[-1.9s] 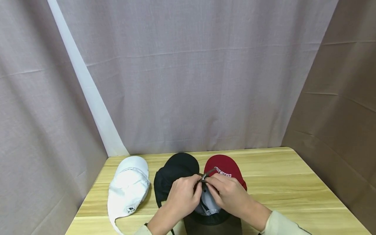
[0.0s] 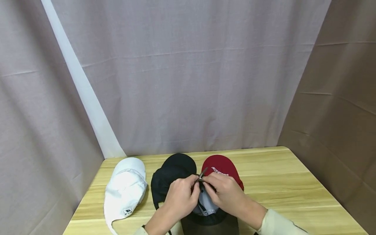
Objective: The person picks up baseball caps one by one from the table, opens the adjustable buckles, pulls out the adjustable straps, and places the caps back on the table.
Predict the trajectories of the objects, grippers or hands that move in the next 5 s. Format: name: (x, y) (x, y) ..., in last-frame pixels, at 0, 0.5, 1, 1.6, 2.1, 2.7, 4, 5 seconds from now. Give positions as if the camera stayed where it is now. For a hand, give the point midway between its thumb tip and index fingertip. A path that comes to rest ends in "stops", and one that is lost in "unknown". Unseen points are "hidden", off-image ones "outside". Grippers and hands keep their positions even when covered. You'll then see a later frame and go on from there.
brown baseball cap: (208, 210) (208, 210) (207, 209) (207, 210) (207, 210) (208, 208) (209, 202) hidden
right hand: (208, 181) (209, 182) (206, 180) (207, 179) (208, 178) (211, 172) (222, 174) unknown

